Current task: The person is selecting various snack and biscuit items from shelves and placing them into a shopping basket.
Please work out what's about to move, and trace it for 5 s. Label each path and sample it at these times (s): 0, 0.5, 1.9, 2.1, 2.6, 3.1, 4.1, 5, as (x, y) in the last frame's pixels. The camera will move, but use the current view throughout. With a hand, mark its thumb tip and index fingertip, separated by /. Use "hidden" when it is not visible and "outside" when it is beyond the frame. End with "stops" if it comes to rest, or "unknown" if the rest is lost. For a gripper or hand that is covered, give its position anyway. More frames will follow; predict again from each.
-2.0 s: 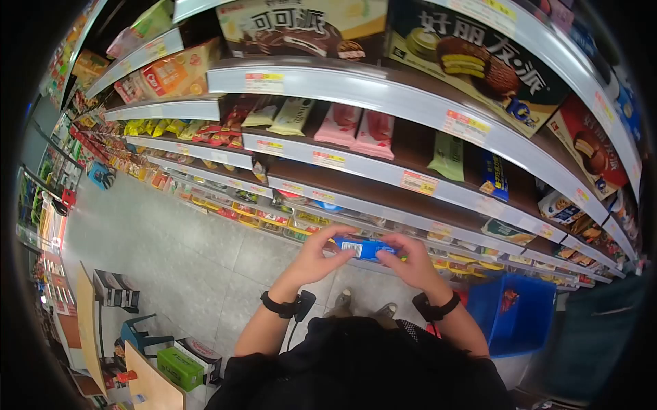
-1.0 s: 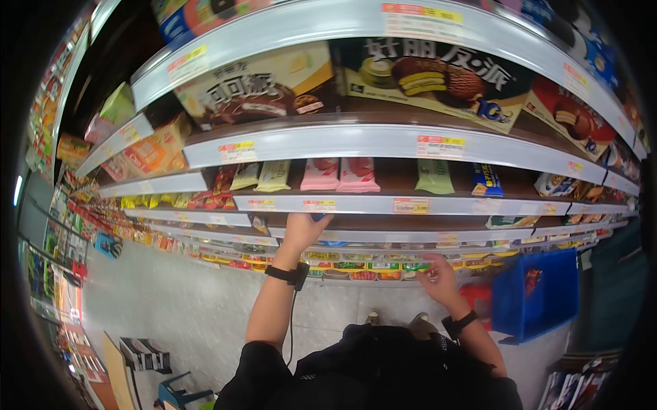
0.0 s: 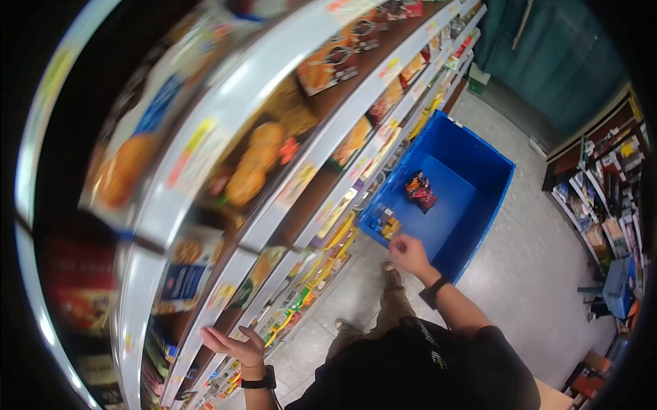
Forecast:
small blue cookie pack: hidden (378, 224) (232, 406) (212, 401) (202, 391) stops
yellow cracker pack: (390, 229) (390, 229) hidden hidden hidden hidden (387, 237) (436, 230)
left hand: (236, 330)/(208, 330) (237, 329)/(209, 322) (229, 407)/(224, 397) (212, 407)/(204, 403) (202, 400)/(196, 395) (217, 388)/(209, 383) (250, 285)/(214, 300) (264, 387)/(245, 387)
right hand: (391, 248)/(392, 245) (385, 232)/(380, 219) outside outside outside (266, 392)/(265, 386) (398, 224)/(396, 224) (434, 239)/(441, 229)

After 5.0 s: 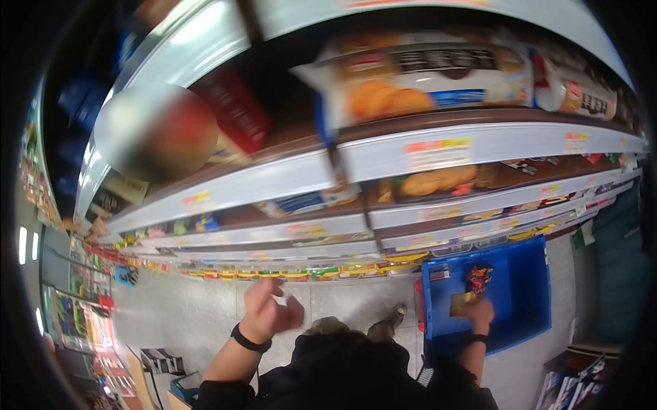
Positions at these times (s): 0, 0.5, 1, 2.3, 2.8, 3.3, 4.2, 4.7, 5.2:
yellow cracker pack: (463, 304) (338, 304) (233, 302) (142, 296) (94, 256) (102, 241) hidden hidden hidden
left hand: (282, 296)/(283, 285) outside (129, 378)/(117, 392) (138, 305)/(133, 293) (98, 258)/(92, 255) (102, 242)/(97, 237) (172, 290)/(177, 280) (205, 328)/(205, 323) (299, 302)/(303, 282)
right hand: (463, 307)/(473, 306) (338, 320)/(339, 309) (230, 314)/(231, 315) (145, 303)/(141, 293) (140, 289)/(139, 285) (150, 287)/(151, 285) (171, 294)/(174, 291) (252, 370)/(258, 371) (331, 365)/(338, 364)

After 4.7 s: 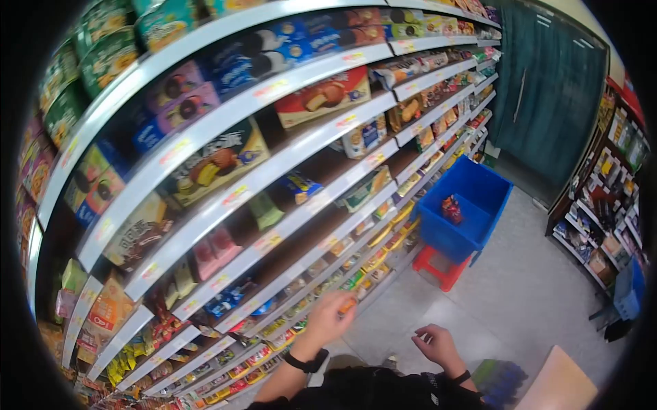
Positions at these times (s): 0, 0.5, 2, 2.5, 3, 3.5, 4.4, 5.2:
brown chocolate biscuit box: hidden (450, 170) (444, 192) (442, 190) outside outside outside (87, 381)
left hand: (353, 308)/(352, 296) (405, 202)/(400, 181) (401, 170)/(390, 141) (414, 248)/(398, 231) outside outside outside (92, 382)/(87, 374)
right hand: (413, 338)/(416, 333) (450, 264)/(452, 261) (441, 213)/(441, 211) (449, 204)/(451, 194) (340, 389)/(321, 387) outside outside/(125, 404) (156, 405)/(155, 402)

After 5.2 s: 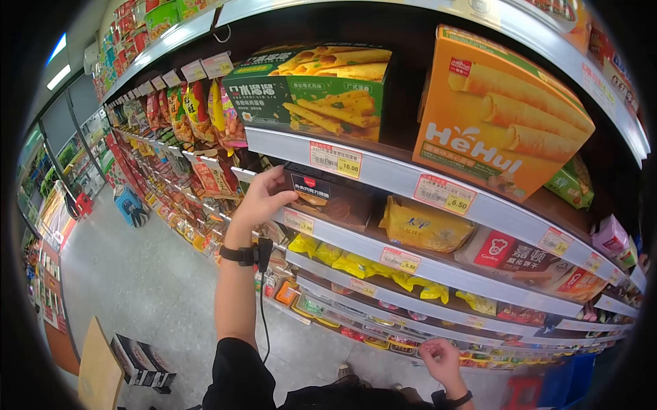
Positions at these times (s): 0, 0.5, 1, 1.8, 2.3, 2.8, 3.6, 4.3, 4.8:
brown chocolate biscuit box: (328, 200) (369, 190) (369, 190) hidden hidden hidden hidden hidden hidden
red and black snack bag: (568, 367) (568, 367) (568, 367) (568, 367) (568, 367) (570, 365) (593, 359) (571, 353) (567, 355)
left hand: (297, 196)/(299, 172) (349, 310)/(347, 304) (541, 386)/(545, 377) (607, 343)/(615, 334) (607, 325)/(618, 312) (602, 314)/(613, 307) (605, 323)/(617, 316) (583, 365)/(583, 349) (580, 364)/(577, 352)
right hand: (422, 350)/(426, 345) (458, 370)/(462, 362) outside (575, 391)/(574, 392) (592, 366)/(591, 367) (575, 365)/(581, 364) (602, 355)/(608, 351) (591, 348)/(595, 337) (587, 348)/(583, 347)

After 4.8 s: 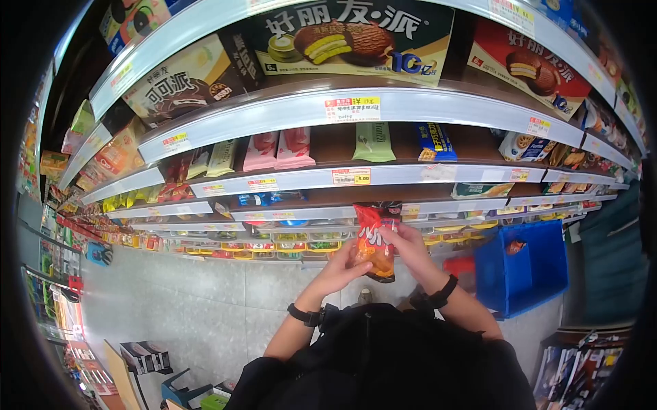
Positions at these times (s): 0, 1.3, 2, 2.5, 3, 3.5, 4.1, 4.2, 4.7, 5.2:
red and black snack bag: (377, 241) hidden hidden hidden hidden (344, 191) (362, 200) (362, 199) (361, 207) (361, 207)
orange and black snack bag: (515, 247) (515, 247) (518, 233) (539, 230) (444, 225) (403, 202) (388, 198) (388, 196) (401, 202) (401, 202)
left hand: (370, 266)/(367, 239) (511, 190)/(522, 156) (517, 171)/(536, 148) (520, 192)/(536, 166) (439, 251)/(435, 226) (366, 213)/(356, 199) (359, 198)/(347, 188) (358, 200)/(347, 188) (349, 328)/(345, 312) (259, 366)/(251, 354)
right hand: (382, 230)/(379, 227) (527, 230)/(524, 232) (522, 230)/(529, 232) (544, 229)/(554, 227) (452, 239)/(468, 215) (403, 208)/(413, 195) (392, 194)/(396, 185) (394, 194)/(398, 182) (388, 288)/(392, 278) (278, 342)/(276, 330)

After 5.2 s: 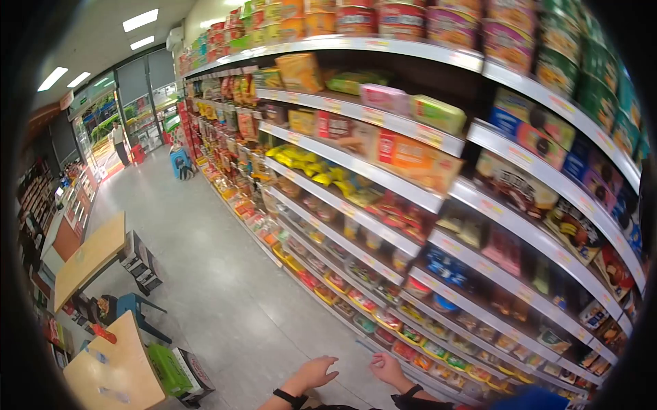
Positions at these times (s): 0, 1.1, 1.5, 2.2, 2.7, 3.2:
left hand: (338, 375)/(336, 361) (217, 248)/(217, 243) (201, 217)/(200, 215) (191, 161)/(193, 160) (206, 130)/(208, 130) (221, 108)/(223, 107)
right hand: (366, 366)/(371, 357) (256, 244)/(259, 241) (208, 209)/(208, 208) (201, 155)/(203, 154) (214, 122)/(215, 121) (220, 114)/(227, 114)

